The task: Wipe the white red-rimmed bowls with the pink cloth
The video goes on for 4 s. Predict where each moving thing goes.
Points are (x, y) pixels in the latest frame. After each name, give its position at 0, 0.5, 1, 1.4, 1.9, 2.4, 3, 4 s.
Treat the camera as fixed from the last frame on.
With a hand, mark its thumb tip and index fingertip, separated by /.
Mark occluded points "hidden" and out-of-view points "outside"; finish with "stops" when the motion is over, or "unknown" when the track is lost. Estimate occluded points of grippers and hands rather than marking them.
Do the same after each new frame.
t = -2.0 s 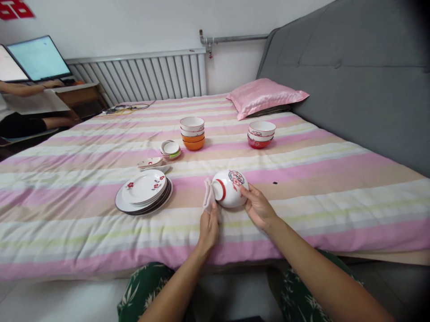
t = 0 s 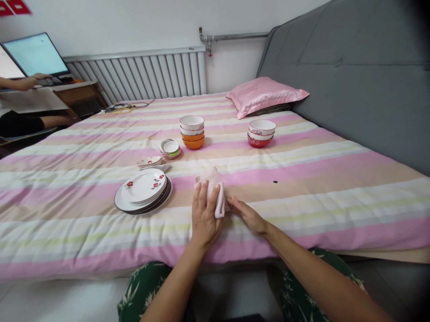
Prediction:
pink cloth: (213, 190) (204, 188) (212, 189) (215, 190) (204, 187) (211, 189) (208, 191) (217, 192)
left hand: (221, 206)/(218, 186) (213, 200)/(203, 181) (223, 207)/(214, 186) (227, 211)/(218, 189) (215, 202)/(203, 181) (223, 208)/(209, 185) (219, 207)/(205, 184) (232, 216)/(218, 189)
right hand: (232, 198)/(215, 201) (221, 210)/(216, 210) (223, 209)/(218, 214) (224, 207)/(217, 209) (228, 206)/(221, 204) (223, 211)/(224, 218) (227, 221)/(223, 211) (224, 214)/(226, 218)

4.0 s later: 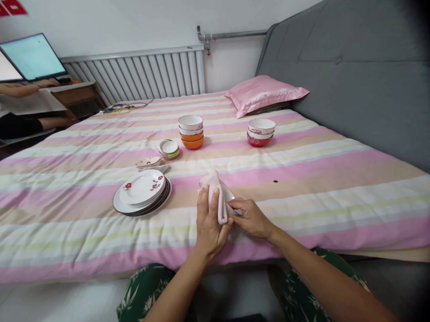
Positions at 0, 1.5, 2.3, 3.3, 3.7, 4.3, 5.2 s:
pink cloth: (216, 193) hidden (205, 192) (207, 193) (207, 191) (220, 197) (209, 189)
right hand: (223, 216)/(225, 219) (225, 215)/(231, 220) (228, 213)/(226, 216) (231, 215)/(227, 213) (233, 211)/(227, 216) (228, 210)/(227, 214) (227, 211)/(225, 214)

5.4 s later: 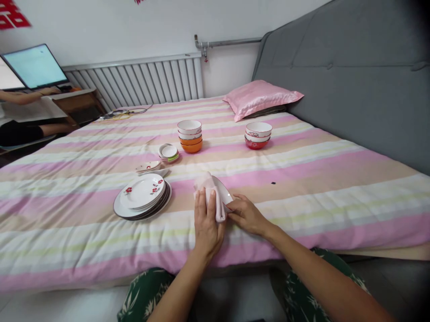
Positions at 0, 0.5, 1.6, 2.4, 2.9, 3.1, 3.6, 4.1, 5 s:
white red-rimmed floral bowl: (220, 195) (220, 193) (229, 183) (228, 184) (225, 188) (223, 190) (217, 192) (218, 195) (217, 200)
pink cloth: (212, 194) (222, 198) (233, 207) (212, 203) (184, 199) (190, 200) (215, 210) (207, 212) (200, 201)
left hand: (222, 212)/(214, 192) (225, 219)/(233, 200) (233, 228)/(244, 209) (198, 202)/(201, 200) (174, 193)/(178, 191) (177, 191)/(183, 190) (201, 198)/(204, 195) (193, 197)/(187, 197) (207, 207)/(194, 189)
right hand: (226, 214)/(224, 219) (229, 208)/(224, 207) (238, 192)/(234, 187) (237, 193)/(232, 188) (234, 199)/(229, 195) (232, 203)/(227, 197) (233, 213)/(228, 214) (229, 216)/(221, 217) (225, 224)/(222, 224)

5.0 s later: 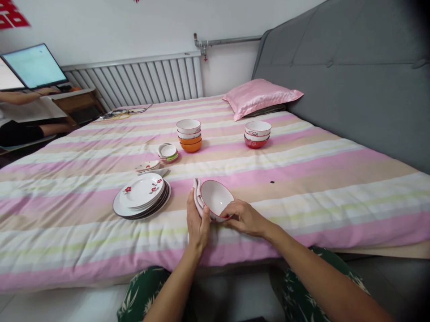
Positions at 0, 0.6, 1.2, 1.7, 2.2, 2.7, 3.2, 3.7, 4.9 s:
white red-rimmed floral bowl: (216, 199) (212, 205) (218, 195) (220, 194) (218, 200) (216, 209) (215, 209) (218, 201) (219, 188)
pink cloth: (199, 200) (194, 193) (204, 201) (208, 203) (206, 203) (197, 197) (197, 200) (199, 199) (217, 198)
left hand: (206, 207)/(193, 189) (189, 196)/(197, 183) (222, 212)/(200, 191) (227, 214)/(202, 194) (222, 212)/(203, 188) (203, 196)/(205, 184) (197, 192)/(206, 186) (198, 200)/(196, 186) (225, 215)/(227, 197)
right hand: (223, 223)/(220, 223) (226, 223)/(219, 227) (221, 215)/(223, 217) (224, 214)/(225, 217) (228, 222)/(228, 226) (231, 223)/(226, 232) (230, 225)/(224, 232) (226, 222)/(221, 224) (230, 208)/(225, 205)

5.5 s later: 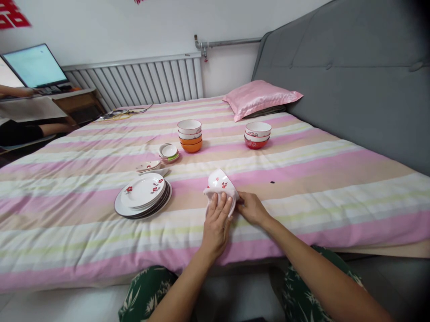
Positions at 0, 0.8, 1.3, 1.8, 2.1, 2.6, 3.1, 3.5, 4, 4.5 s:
pink cloth: (218, 197) (218, 196) (217, 195) (217, 194) (218, 196) (210, 192) (213, 194) (216, 195) (211, 193) (214, 195)
right hand: (237, 206)/(228, 201) (227, 210)/(220, 200) (232, 208)/(231, 210) (227, 210)/(235, 216) (227, 210)/(229, 214) (229, 210)/(229, 209) (225, 210)/(234, 216) (228, 211)/(230, 213) (233, 207)/(229, 209) (225, 210)/(230, 217)

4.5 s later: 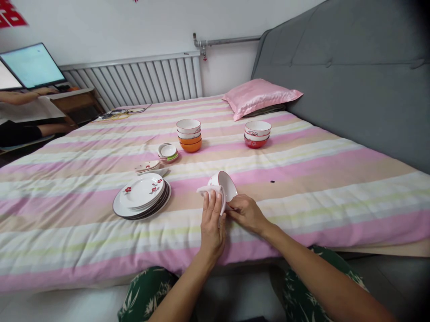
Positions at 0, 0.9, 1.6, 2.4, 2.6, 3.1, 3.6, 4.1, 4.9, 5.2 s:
white red-rimmed floral bowl: (224, 189) (223, 187) (224, 186) (216, 189) (214, 190) (213, 189) (213, 189) (212, 190) (223, 194) (223, 195)
pink cloth: (214, 195) hidden (225, 201) (208, 206) (214, 208) (221, 209) (238, 193) (260, 174) (224, 204) (224, 204)
right hand: (224, 210)/(229, 217) (237, 207)/(232, 211) (238, 205)/(233, 208) (221, 215)/(223, 215) (222, 220)/(221, 209) (226, 214)/(221, 198) (243, 186)/(241, 183) (262, 174)/(262, 168) (221, 213)/(215, 203) (223, 212)/(214, 202)

